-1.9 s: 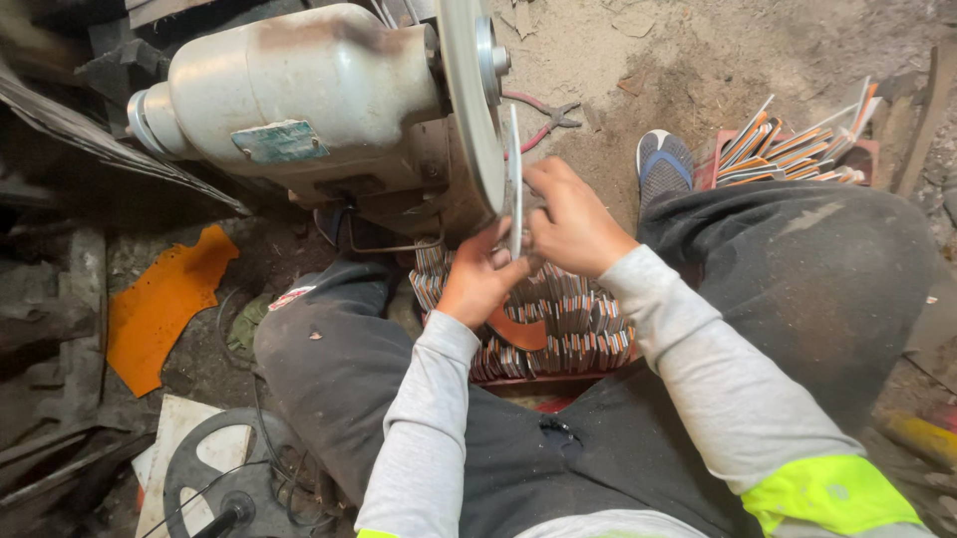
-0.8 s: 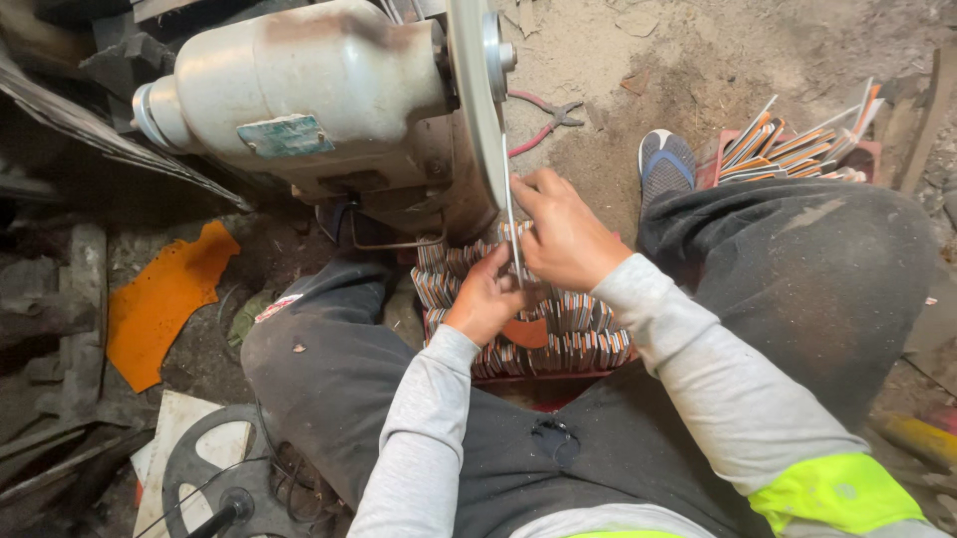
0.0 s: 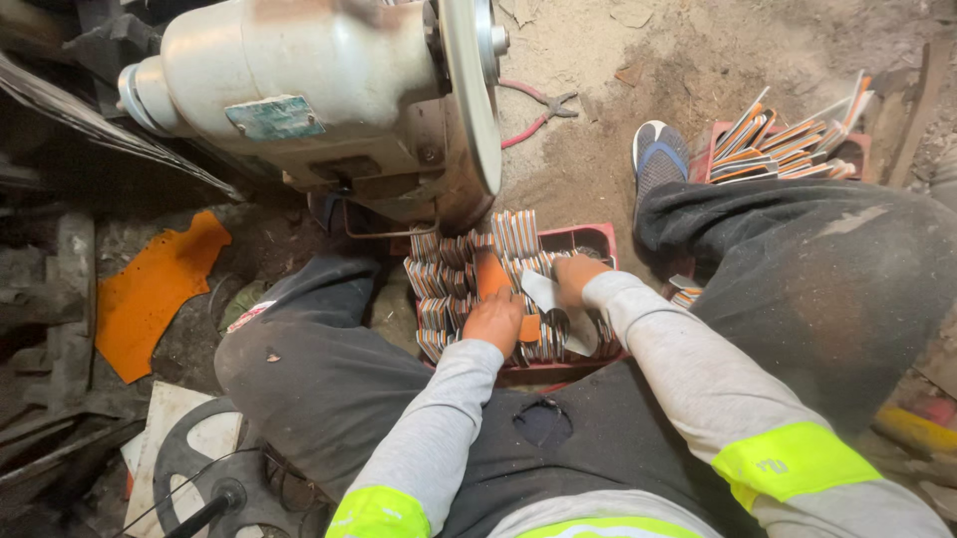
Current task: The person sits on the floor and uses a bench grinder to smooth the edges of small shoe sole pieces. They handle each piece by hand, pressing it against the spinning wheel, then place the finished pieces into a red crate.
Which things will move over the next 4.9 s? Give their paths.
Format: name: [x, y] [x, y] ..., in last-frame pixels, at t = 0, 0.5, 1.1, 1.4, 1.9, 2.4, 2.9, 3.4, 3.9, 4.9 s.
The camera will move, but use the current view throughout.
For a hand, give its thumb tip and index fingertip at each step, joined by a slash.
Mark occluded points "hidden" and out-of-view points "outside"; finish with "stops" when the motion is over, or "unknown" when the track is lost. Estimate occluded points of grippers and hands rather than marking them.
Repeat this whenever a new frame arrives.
orange curved sole piece: [493, 284] [487, 286] [514, 308] [507, 297] [545, 276] [546, 274] [544, 259] [539, 199] [507, 172] [501, 170]
left hand: [509, 314]/[511, 308] [515, 309]/[513, 305] [526, 306]/[510, 301] [519, 279]/[524, 291] [507, 266]/[503, 256] [518, 262]/[514, 248] [523, 260]/[516, 255] [532, 268]/[539, 241] [514, 238]/[519, 219] [512, 240]/[514, 222]
right hand: [567, 306]/[560, 282] [542, 265]/[543, 254] [523, 274]/[505, 246] [549, 265]/[548, 255] [592, 296]/[598, 288] [586, 317]/[606, 315] [582, 283]/[578, 271] [548, 202]/[543, 145] [529, 179]/[508, 135] [524, 188]/[504, 135]

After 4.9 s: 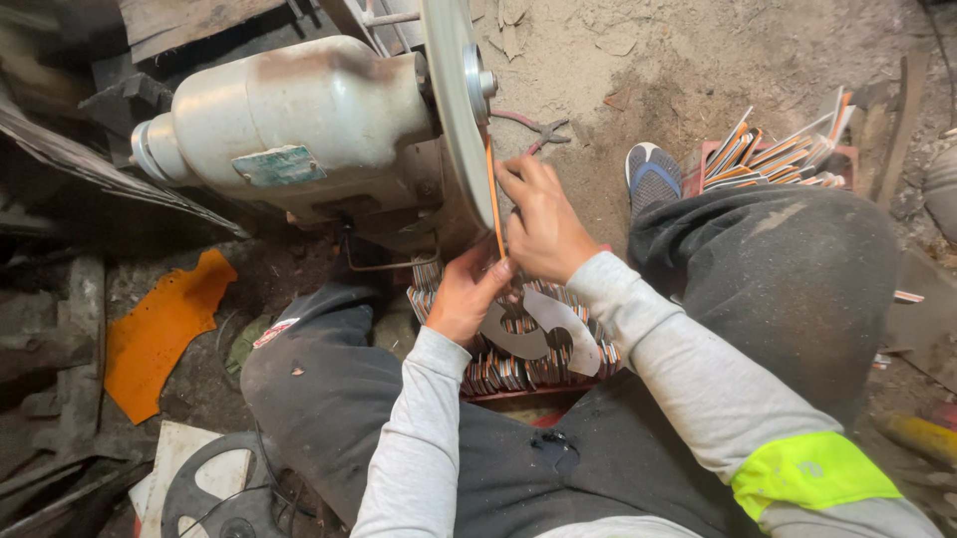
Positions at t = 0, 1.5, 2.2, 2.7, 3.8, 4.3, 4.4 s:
orange curved sole piece: [495, 202] [521, 231] [504, 225] [541, 247] [500, 206] [509, 203] [504, 186]
left hand: [511, 264]/[514, 245] [525, 300]/[510, 259] [519, 291]/[526, 274] [558, 309]/[523, 280] [529, 272]/[527, 246] [540, 267]/[530, 238] [532, 247]/[528, 232]
right hand: [521, 214]/[499, 165] [552, 255]/[524, 222] [524, 256]/[507, 189] [572, 261]/[562, 219] [530, 226]/[503, 178] [535, 211]/[511, 185] [529, 196]/[504, 163]

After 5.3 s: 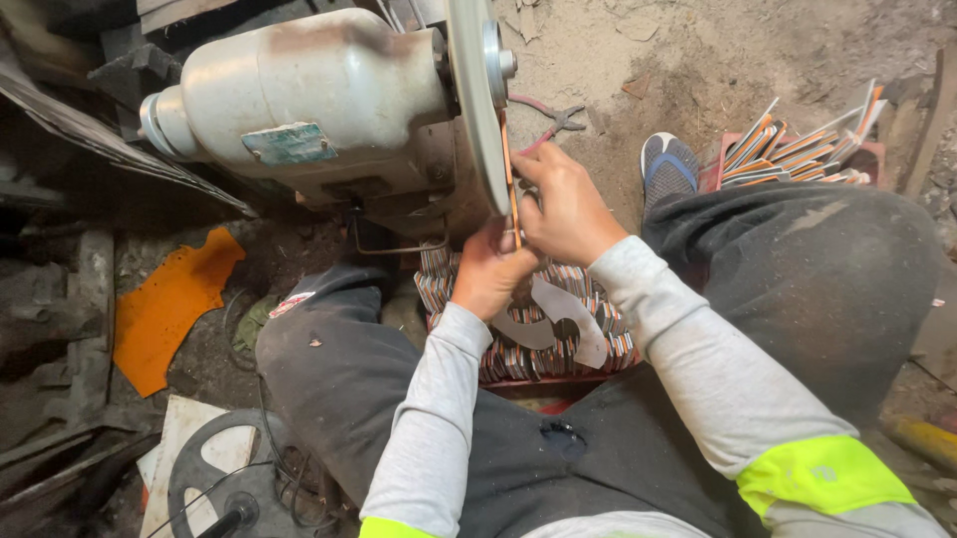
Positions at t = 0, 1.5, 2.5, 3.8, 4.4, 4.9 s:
orange curved sole piece: [510, 182] [503, 200] [500, 190] [515, 247] [502, 181] [545, 260]
left hand: [538, 253]/[532, 222] [527, 267]/[522, 235] [524, 266]/[517, 236] [545, 320]/[530, 281] [519, 242]/[518, 230] [592, 345]/[563, 314]
right hand: [529, 195]/[506, 155] [532, 206]/[507, 166] [527, 214]/[504, 165] [554, 259]/[517, 227] [528, 198]/[504, 154] [561, 305]/[541, 275]

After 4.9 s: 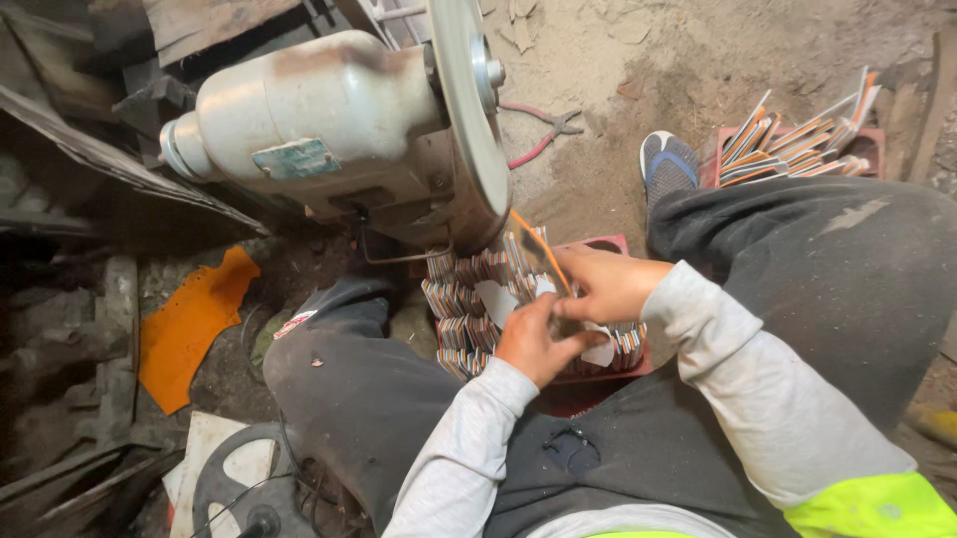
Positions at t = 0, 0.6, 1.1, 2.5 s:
orange curved sole piece: [547, 257] [532, 219] [503, 194] [520, 240]
left hand: [597, 340]/[568, 310] [552, 275]/[533, 239] [521, 247]/[530, 235] [540, 287]/[514, 257]
right hand: [565, 301]/[544, 272] [544, 198]/[531, 188] [535, 215]/[503, 174] [575, 239]/[550, 226]

